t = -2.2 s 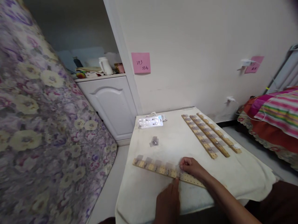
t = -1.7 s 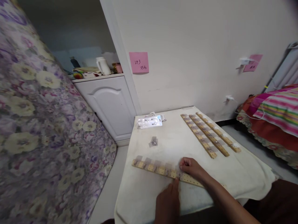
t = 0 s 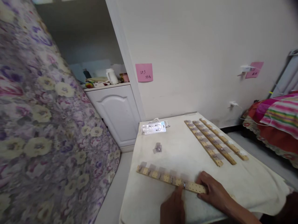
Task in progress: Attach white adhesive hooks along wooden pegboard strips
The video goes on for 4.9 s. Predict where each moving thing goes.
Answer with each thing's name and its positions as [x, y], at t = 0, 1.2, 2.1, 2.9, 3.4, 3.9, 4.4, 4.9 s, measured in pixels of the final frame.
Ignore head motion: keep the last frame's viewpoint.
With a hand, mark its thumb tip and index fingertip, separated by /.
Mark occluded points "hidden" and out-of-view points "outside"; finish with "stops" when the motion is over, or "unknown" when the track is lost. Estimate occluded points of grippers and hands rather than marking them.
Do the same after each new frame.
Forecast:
wooden pegboard strip: [180, 183] [171, 175] stops
clear adhesive hook: [184, 182] [173, 173] stops
clear adhesive hook: hidden hidden [160, 149] [176, 154] [182, 163] stops
right hand: [203, 195]/[201, 189] [187, 187]/[186, 180] [159, 153]/[161, 146] [179, 154]/[178, 151] [182, 159]/[181, 157] [185, 159]/[182, 159] [188, 160]/[185, 161] [186, 163]/[184, 160]

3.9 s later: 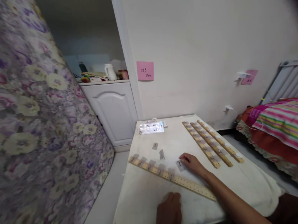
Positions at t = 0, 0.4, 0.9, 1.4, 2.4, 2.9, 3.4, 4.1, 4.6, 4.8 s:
clear adhesive hook: [181, 165] [181, 166] [181, 165] [186, 173] [186, 175] [186, 177] [182, 179] [182, 179] [186, 169] [185, 169]
left hand: [177, 205]/[181, 199] [176, 206]/[181, 199] [177, 206]/[182, 199] [178, 203]/[182, 192] [173, 199]/[176, 183] [173, 197]/[174, 183] [173, 198]/[174, 183] [173, 197]/[173, 182] [172, 198]/[172, 183] [170, 195]/[172, 185]
right hand: [184, 160]/[180, 160] [187, 162]/[183, 162] [184, 164]/[182, 162] [188, 169]/[189, 169] [187, 169]/[188, 170] [188, 175]/[181, 169] [185, 176]/[176, 170] [184, 177]/[177, 171] [189, 161]/[186, 159] [182, 162]/[180, 164]

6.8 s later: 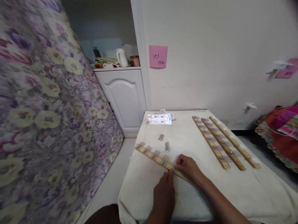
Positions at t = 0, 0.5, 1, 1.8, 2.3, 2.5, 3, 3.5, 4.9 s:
clear adhesive hook: hidden hidden [189, 163] [190, 163] [186, 169] [185, 170] stops
left hand: [168, 186]/[171, 171] [169, 184]/[170, 170] [169, 183]/[171, 175] [171, 185]/[174, 178] [174, 189]/[178, 181] [174, 190]/[179, 178] [176, 191]/[182, 178] stops
right hand: [177, 167]/[179, 166] [180, 162]/[179, 163] [194, 160]/[194, 157] [195, 163]/[194, 161] [188, 166]/[186, 167] [187, 167]/[185, 169] [188, 166]/[187, 169] [188, 167]/[187, 169] [187, 174]/[187, 168]

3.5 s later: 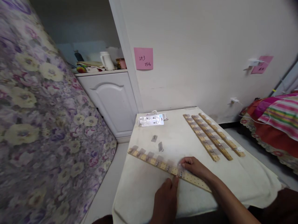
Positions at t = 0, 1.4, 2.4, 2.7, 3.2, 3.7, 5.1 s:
clear adhesive hook: [161, 146] [161, 146] [160, 147] [163, 147] [176, 187] [180, 193] [194, 176]
left hand: [172, 191]/[177, 177] [172, 189]/[177, 176] [170, 192]/[175, 178] [173, 189]/[178, 183] [172, 182]/[177, 183] [177, 188]/[174, 179] [189, 199]/[192, 185]
right hand: [181, 165]/[181, 168] [181, 173]/[181, 166] [161, 145]/[164, 147] [165, 145]/[167, 146] [182, 187]/[181, 191] [185, 188]/[182, 188] [196, 170]/[191, 169]

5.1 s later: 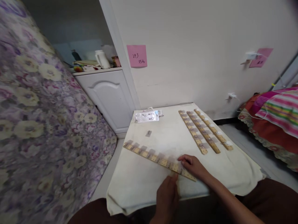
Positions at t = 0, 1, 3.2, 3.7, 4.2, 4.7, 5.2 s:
clear adhesive hook: [149, 133] [149, 133] [148, 135] [152, 135] [177, 156] [185, 173] [187, 178]
right hand: [182, 163]/[178, 161] [183, 162]/[178, 160] [154, 137]/[149, 134] [154, 135]/[154, 137] [178, 160]/[179, 161] [186, 177]/[189, 179] [189, 175]/[195, 181]

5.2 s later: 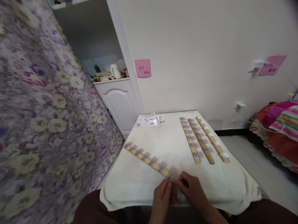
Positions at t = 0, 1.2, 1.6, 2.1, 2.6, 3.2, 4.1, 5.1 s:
clear adhesive hook: [175, 184] hidden hidden [175, 193] [177, 194] [183, 185] [183, 181] [183, 181]
left hand: [172, 182]/[175, 193] [178, 194]/[179, 180] [175, 198]/[178, 189] [172, 192]/[173, 198] [177, 201]/[176, 189] [180, 195]/[177, 187] [175, 201]/[181, 186] [176, 201]/[182, 186]
right hand: [175, 180]/[181, 187] [177, 187]/[180, 190] [176, 192]/[178, 194] [183, 200]/[179, 198] [184, 195]/[184, 195] [184, 178]/[181, 177] [183, 173]/[179, 172] [184, 175]/[180, 174]

